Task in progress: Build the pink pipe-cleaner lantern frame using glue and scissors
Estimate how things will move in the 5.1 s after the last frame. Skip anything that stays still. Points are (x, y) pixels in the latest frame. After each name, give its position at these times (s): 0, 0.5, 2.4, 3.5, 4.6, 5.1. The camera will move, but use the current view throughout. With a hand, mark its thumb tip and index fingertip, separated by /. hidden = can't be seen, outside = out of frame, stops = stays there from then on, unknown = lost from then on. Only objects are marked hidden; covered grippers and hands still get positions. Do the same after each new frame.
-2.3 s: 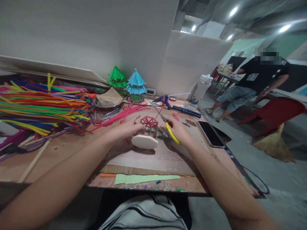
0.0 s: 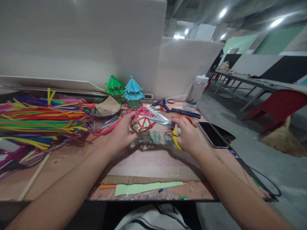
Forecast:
pink pipe-cleaner lantern frame: (143, 120) (145, 136) hidden (141, 125) stops
scissors with yellow and orange handles: (170, 125) (169, 130) (167, 126) (160, 134) (159, 133) (161, 120)
left hand: (142, 131)/(140, 114) (141, 136)/(144, 121) unknown
right hand: (166, 131)/(170, 123) (166, 136)/(167, 126) (164, 132)/(167, 123) (165, 136)/(161, 128) (166, 135)/(157, 127) (168, 120)/(159, 114)

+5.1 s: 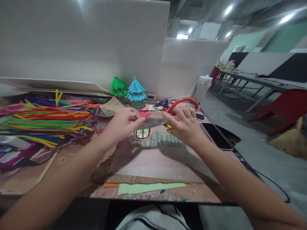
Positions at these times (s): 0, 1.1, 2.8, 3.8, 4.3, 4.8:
pink pipe-cleaner lantern frame: (142, 128) (146, 127) (145, 129) (146, 133) stops
scissors with yellow and orange handles: (163, 121) (170, 118) (172, 133) (169, 135) stops
left hand: (145, 120)/(142, 123) (145, 130)/(145, 127) (143, 137)/(144, 118) (143, 140)/(147, 119) stops
right hand: (171, 121)/(162, 115) (165, 122)/(167, 116) (167, 137)/(169, 131) (163, 140)/(166, 134) stops

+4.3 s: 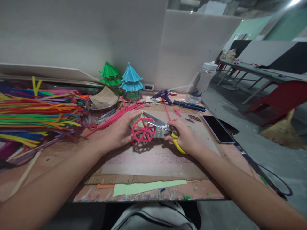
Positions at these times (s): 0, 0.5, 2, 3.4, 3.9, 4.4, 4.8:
pink pipe-cleaner lantern frame: (143, 129) (144, 130) (142, 129) (138, 121) (139, 125) (139, 126) (140, 127)
left hand: (140, 135)/(144, 113) (140, 135)/(145, 113) (137, 133)/(142, 116) (129, 124)/(139, 115) (136, 131)/(141, 118) stops

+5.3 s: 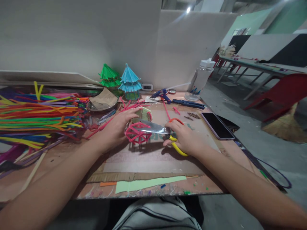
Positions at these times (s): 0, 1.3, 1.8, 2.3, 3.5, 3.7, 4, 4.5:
pink pipe-cleaner lantern frame: (139, 127) (139, 128) (139, 125) (140, 125) (142, 129) (143, 131) stops
scissors with yellow and orange handles: (166, 132) (172, 127) (173, 125) (169, 128) (167, 130) (167, 130) (167, 131) (167, 133)
left hand: (138, 132)/(141, 119) (138, 133)/(142, 118) (140, 133)/(143, 113) (143, 131)/(148, 119) (143, 141)/(144, 132) (145, 144)/(146, 135) (147, 144)/(147, 135) (148, 145)/(148, 136)
right hand: (160, 142)/(164, 129) (164, 134)/(168, 124) (166, 132)/(169, 120) (163, 137)/(166, 126) (160, 138)/(165, 125) (161, 138)/(165, 125) (160, 141)/(164, 128) (158, 145)/(162, 128)

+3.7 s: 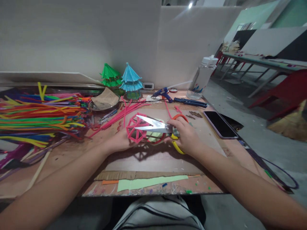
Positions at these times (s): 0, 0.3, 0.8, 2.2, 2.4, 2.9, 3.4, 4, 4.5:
scissors with yellow and orange handles: (168, 129) (168, 130) (168, 132) (168, 130) (168, 130) (169, 130) (168, 131) (174, 124) (172, 126)
left hand: (146, 143)/(147, 134) (148, 143)/(149, 134) (149, 144)/(149, 135) (145, 144)/(147, 138) (147, 145)/(148, 139) (147, 145)/(148, 138) (148, 145)/(148, 140) (145, 133)/(145, 119) (145, 131)/(143, 118)
right hand: (162, 137)/(166, 124) (161, 140)/(165, 127) (160, 144)/(164, 127) (160, 140)/(164, 126) (161, 141)/(164, 126) (161, 140)/(165, 126) (161, 142)/(164, 127) (166, 132)/(170, 121) (166, 132)/(170, 122)

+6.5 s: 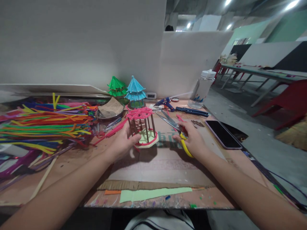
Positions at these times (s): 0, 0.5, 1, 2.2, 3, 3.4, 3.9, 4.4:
pink pipe-cleaner lantern frame: (142, 127) (146, 128) (146, 127) (147, 132) (143, 125) (143, 125) (147, 130) (148, 131)
left hand: (142, 135)/(140, 121) (148, 142)/(140, 125) (146, 142)/(140, 123) (145, 142)/(146, 127) (138, 135)/(137, 119) (143, 136)/(142, 122) (144, 139)/(141, 124) (145, 141)/(142, 124)

